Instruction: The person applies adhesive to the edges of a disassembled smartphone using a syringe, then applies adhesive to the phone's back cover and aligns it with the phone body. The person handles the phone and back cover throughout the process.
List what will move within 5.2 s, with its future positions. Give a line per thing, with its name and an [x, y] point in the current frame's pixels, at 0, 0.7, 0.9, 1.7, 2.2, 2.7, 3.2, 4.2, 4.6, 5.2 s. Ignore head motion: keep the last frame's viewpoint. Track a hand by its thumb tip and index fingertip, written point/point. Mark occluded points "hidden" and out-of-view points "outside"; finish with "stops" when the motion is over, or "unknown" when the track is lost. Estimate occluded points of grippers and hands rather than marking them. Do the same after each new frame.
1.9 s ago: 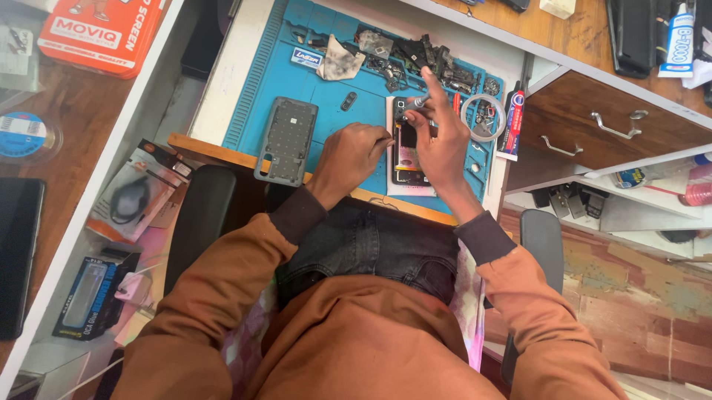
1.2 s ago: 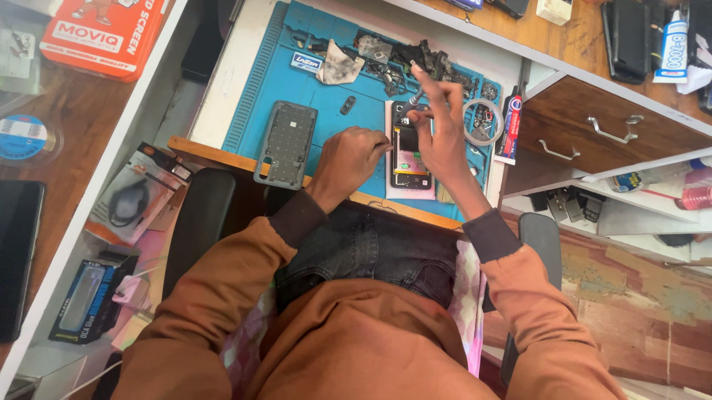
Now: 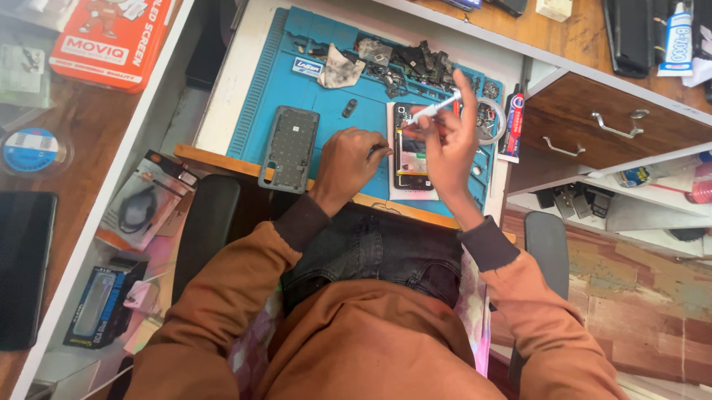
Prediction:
silver syringe-like precision tool: [434, 109] [413, 124] [414, 124] [469, 99] [468, 101] [467, 102] [466, 102] [463, 97] [462, 95] [482, 95]
left hand: [391, 150]/[382, 149] [389, 150]/[381, 149] [389, 150]/[381, 149] [392, 153]/[385, 152] [395, 153]/[387, 151] [393, 152]/[387, 152] [392, 153]/[388, 153] [420, 107]/[415, 107] [434, 103]/[428, 106] [435, 92]/[443, 91]
right hand: [421, 116]/[460, 74] [406, 133]/[431, 87] [405, 134]/[429, 87] [458, 98]/[494, 78] [456, 102]/[494, 80] [457, 103]/[495, 80] [454, 105]/[495, 79] [449, 100]/[492, 67] [449, 99]/[491, 66] [473, 97]/[521, 74]

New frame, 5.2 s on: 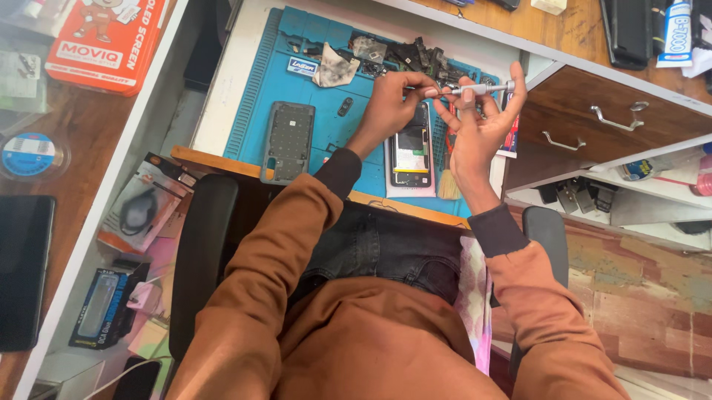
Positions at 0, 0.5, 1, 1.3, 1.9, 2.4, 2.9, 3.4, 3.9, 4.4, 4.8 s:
silver syringe-like precision tool: [476, 89] [481, 89] [477, 86] [478, 86] [460, 90] [454, 88] [448, 87] [446, 87] [449, 88] [452, 91] [427, 118]
left hand: [429, 87]/[437, 86] [433, 86]/[438, 87] [430, 87]/[434, 87] [425, 76]/[428, 72] [409, 66]/[405, 66] [409, 68]/[405, 69] [406, 70]/[403, 68] [407, 153]/[406, 154] [405, 163]/[401, 161] [394, 155]/[391, 149] [386, 144]/[386, 140]
right hand: [466, 91]/[515, 67] [471, 88]/[517, 66] [461, 88]/[512, 63] [463, 89]/[517, 60] [445, 91]/[488, 58] [443, 93]/[476, 54] [449, 90]/[461, 50] [445, 93]/[453, 53] [435, 91]/[459, 54] [439, 92]/[476, 54] [417, 124]/[455, 80]

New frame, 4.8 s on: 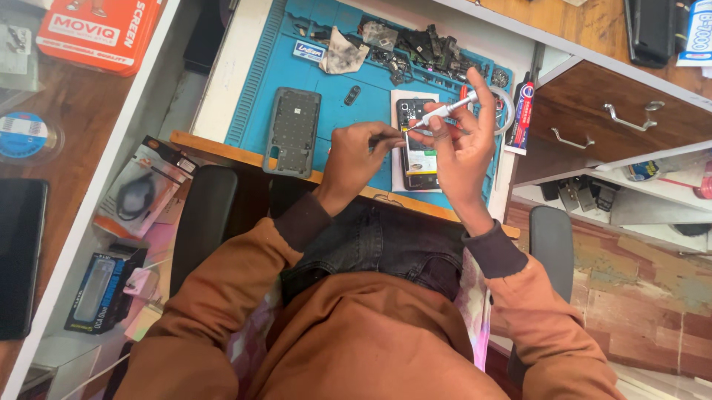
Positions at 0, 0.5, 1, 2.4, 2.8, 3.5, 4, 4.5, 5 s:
silver syringe-like precision tool: [443, 111] [435, 114] [438, 113] [448, 84] [442, 83] [440, 86] [440, 85] [424, 86] [418, 85]
left hand: [398, 137]/[398, 132] [401, 139]/[398, 132] [400, 138]/[398, 130] [407, 151]/[399, 145] [412, 157]/[399, 156] [406, 166]/[400, 159] [405, 156]/[399, 156] [408, 168]/[395, 161] [406, 165]/[397, 157]
right hand: [432, 118]/[475, 73] [424, 124]/[460, 75] [426, 123]/[463, 75] [438, 90]/[479, 54] [430, 87]/[470, 51] [427, 90]/[465, 54] [429, 91]/[466, 55] [414, 94]/[427, 59] [420, 93]/[420, 54]

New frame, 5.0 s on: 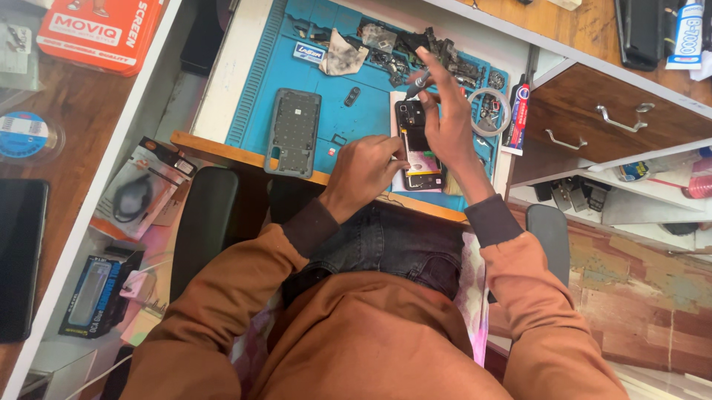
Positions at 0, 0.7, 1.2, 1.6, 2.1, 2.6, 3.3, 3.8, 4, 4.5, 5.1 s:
silver syringe-like precision tool: [418, 86] [422, 83] [421, 82] [425, 84] [463, 120] [447, 134] [447, 137] [447, 138] [474, 103] [460, 83] [458, 85]
left hand: [406, 165]/[397, 158] [415, 190]/[414, 173] [416, 191]/[414, 172] [421, 184]/[410, 169] [415, 158]/[406, 153] [414, 164]/[402, 155] [414, 159]/[401, 154] [416, 166]/[411, 120] [409, 144]/[408, 123] [425, 174]/[410, 173] [412, 183]/[416, 175]
right hand: [420, 94]/[421, 55] [420, 88]/[427, 47] [415, 93]/[423, 52] [423, 91]/[439, 51] [462, 124]/[499, 87] [439, 141]/[479, 99] [438, 143]/[478, 103] [435, 147]/[476, 110] [463, 112]/[510, 81] [460, 84]/[489, 53] [452, 90]/[479, 53]

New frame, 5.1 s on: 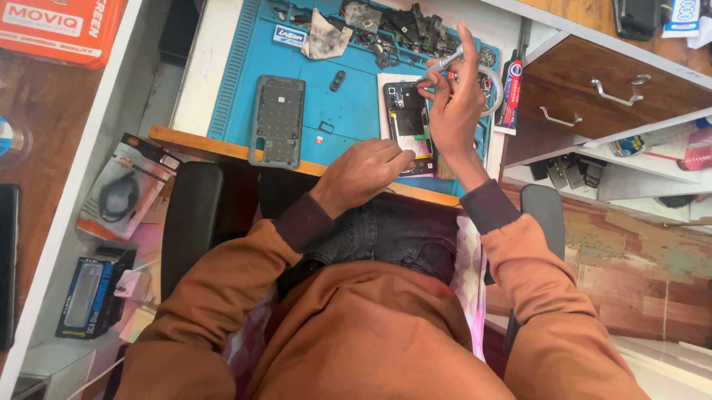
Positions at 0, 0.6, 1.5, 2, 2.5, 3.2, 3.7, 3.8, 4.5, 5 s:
left hand: [399, 170]/[402, 161] [404, 181]/[417, 149] [402, 177]/[407, 154] [403, 177]/[405, 156] stops
right hand: [436, 70]/[463, 29] [436, 62]/[474, 27] [438, 55]/[468, 34] [441, 57]/[471, 33] [429, 61]/[461, 23] [439, 61]/[479, 25] [436, 59]/[472, 30] [440, 55]/[469, 36] [437, 54]/[467, 38] [430, 70]/[437, 31]

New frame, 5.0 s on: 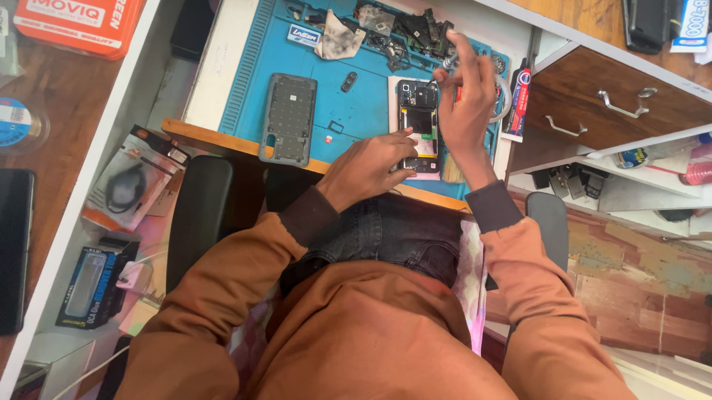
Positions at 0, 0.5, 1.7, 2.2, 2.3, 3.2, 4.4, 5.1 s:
silver syringe-like precision tool: [451, 63] [451, 61] [385, 74] [370, 82] [369, 82] [368, 66] [376, 67] [469, 134]
dark gray phone back cover: [288, 120] [288, 120] [288, 120] [288, 120] [288, 120] [288, 120] [269, 77] [285, 105]
left hand: [412, 177]/[411, 157] [411, 177]/[410, 157] [434, 214]/[408, 209] [431, 216]/[404, 209] [430, 217]/[404, 210] [427, 216]/[404, 208] [286, 62]/[273, 46] [341, 125]/[334, 96]
right hand: [444, 72]/[454, 34] [436, 71]/[458, 27] [375, 86]/[397, 33] [362, 99]/[376, 43] [363, 95]/[376, 41] [358, 77]/[385, 25] [364, 74]/[392, 33] [469, 136]/[491, 104]

